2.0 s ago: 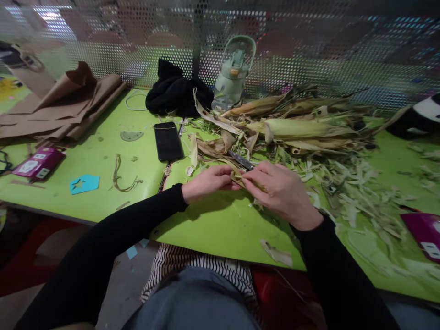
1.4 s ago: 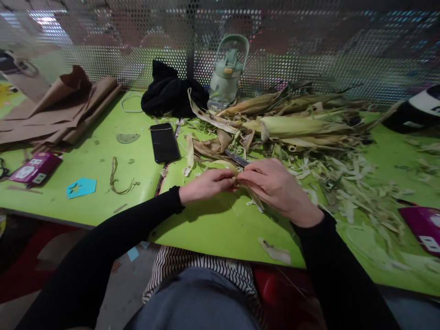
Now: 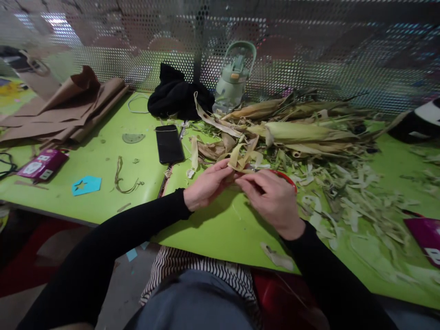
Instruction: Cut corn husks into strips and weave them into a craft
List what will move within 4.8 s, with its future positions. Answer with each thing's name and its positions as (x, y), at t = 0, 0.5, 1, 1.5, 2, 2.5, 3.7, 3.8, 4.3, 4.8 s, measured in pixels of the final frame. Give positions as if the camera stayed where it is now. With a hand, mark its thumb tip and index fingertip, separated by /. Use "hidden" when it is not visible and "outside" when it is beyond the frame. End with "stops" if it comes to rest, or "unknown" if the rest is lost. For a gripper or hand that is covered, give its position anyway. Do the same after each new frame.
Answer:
knotted pale corn husk strips: (237, 165) (237, 163) (239, 162) (241, 168) (247, 171) (243, 174) (242, 178) (240, 176) (246, 181) (252, 192)
left hand: (236, 168)/(247, 163) (238, 169)/(246, 158) (237, 161)/(248, 152) (236, 167)/(248, 164) (247, 172)/(237, 178) (244, 175)/(239, 181) (246, 181)/(243, 182) (242, 180)/(244, 178) (245, 190)/(240, 192) (246, 205)/(243, 206)
right hand: (239, 180)/(239, 182) (223, 195)/(233, 204) (247, 166)/(240, 176) (262, 160)/(246, 169) (252, 170)/(241, 167) (240, 176)/(236, 175) (265, 163)/(248, 160) (261, 162)/(247, 170) (262, 165)/(257, 173) (244, 176)/(249, 182)

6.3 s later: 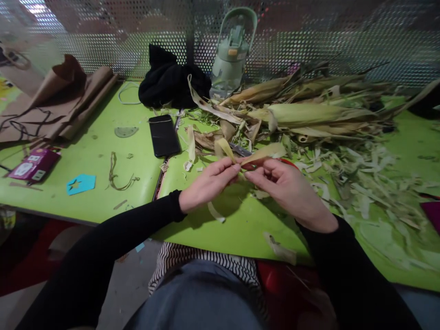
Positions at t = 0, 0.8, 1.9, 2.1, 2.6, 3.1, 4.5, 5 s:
knotted pale corn husk strips: (241, 163) (248, 168) (248, 170) (244, 169) (224, 174) (246, 165) (240, 168) (241, 166)
left hand: (243, 165)/(241, 175) (245, 160)/(252, 172) (249, 172)/(251, 176) (242, 165)/(242, 169) (235, 156)/(236, 157) (249, 175)/(242, 174) (240, 173)/(240, 180) (246, 174)/(244, 189)
right hand: (241, 172)/(240, 169) (258, 163)/(254, 169) (254, 163)/(253, 175) (250, 166)/(246, 165) (227, 183)/(219, 182) (251, 160)/(250, 162) (242, 172)/(240, 173) (244, 174)/(239, 166)

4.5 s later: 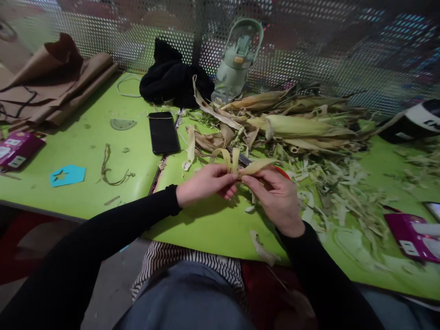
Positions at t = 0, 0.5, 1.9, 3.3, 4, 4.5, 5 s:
knotted pale corn husk strips: (238, 171) (240, 170) (246, 183) (242, 181) (237, 177) stops
left hand: (237, 176)/(237, 183) (244, 178)/(241, 192) (239, 186)/(224, 203) (236, 170)/(230, 192) (232, 188)/(242, 193) (237, 186)/(239, 193) unknown
right hand: (240, 176)/(238, 176) (242, 178)/(237, 169) (263, 169)/(261, 153) (248, 185)/(243, 184) (239, 184)/(237, 185) (240, 188)/(239, 190) (242, 185)/(236, 185)

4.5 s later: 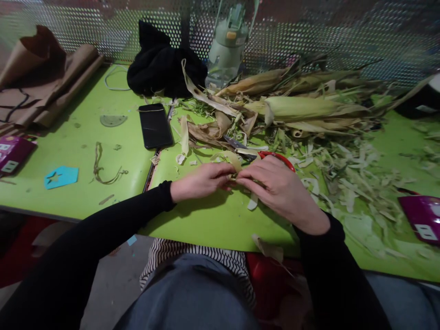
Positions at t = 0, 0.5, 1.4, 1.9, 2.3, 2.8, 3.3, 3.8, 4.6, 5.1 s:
knotted pale corn husk strips: (234, 169) (233, 166) (235, 150) (233, 149) (237, 158) (231, 151) (241, 159) (247, 164) (231, 154) (239, 161)
right hand: (238, 178)/(237, 181) (240, 175)/(233, 175) (230, 167)/(235, 169) (228, 173)/(231, 175) (222, 208)/(228, 214) (230, 171)/(226, 168) (284, 146)/(258, 160) (253, 159)/(249, 162) (256, 174)/(258, 164) (244, 160)/(244, 170)

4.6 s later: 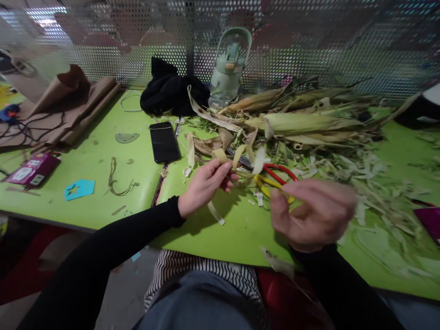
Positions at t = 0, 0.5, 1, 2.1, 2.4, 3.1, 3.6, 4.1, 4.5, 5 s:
knotted pale corn husk strips: (234, 167) (241, 173) (243, 174) (245, 185) (246, 183) (242, 179) (249, 183) (264, 189) (249, 180) (245, 181)
left hand: (234, 163)/(234, 172) (239, 170)/(237, 184) (240, 175)/(243, 183) (252, 197)/(237, 194) (253, 197)/(242, 193) (237, 190)/(243, 172) (236, 195)/(246, 164) (247, 202)/(255, 174) (249, 184)/(241, 197) (239, 186)/(238, 195)
right hand: (258, 186)/(259, 177) (246, 173)/(247, 182) (245, 177)/(247, 183) (248, 177)/(250, 183) (251, 176)/(250, 180) (232, 191)/(235, 184) (236, 188)/(236, 186) (251, 195)/(251, 191) (248, 185)/(252, 180) (245, 189)/(245, 183)

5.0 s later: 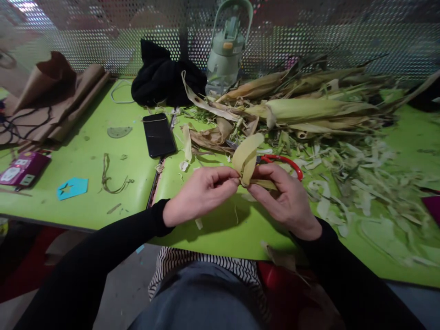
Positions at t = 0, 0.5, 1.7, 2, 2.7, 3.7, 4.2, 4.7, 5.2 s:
knotted pale corn husk strips: (245, 174) (247, 178) (251, 187) (255, 192) (257, 201) (239, 171) (242, 175) (248, 177) (247, 176)
left hand: (238, 180)/(237, 190) (248, 185)/(235, 186) (252, 198)/(243, 192) (258, 205)/(249, 213) (259, 222)/(246, 227) (257, 182)/(245, 184) (243, 176)/(236, 183) (249, 179)/(246, 182) (246, 176)/(239, 183)
right hand: (245, 183)/(245, 177) (261, 169)/(260, 161) (250, 176)/(252, 174) (247, 175)/(250, 176) (248, 177)/(250, 177) (238, 177)/(237, 174) (243, 174)/(247, 181) (252, 173)/(248, 172) (250, 169)/(248, 174)

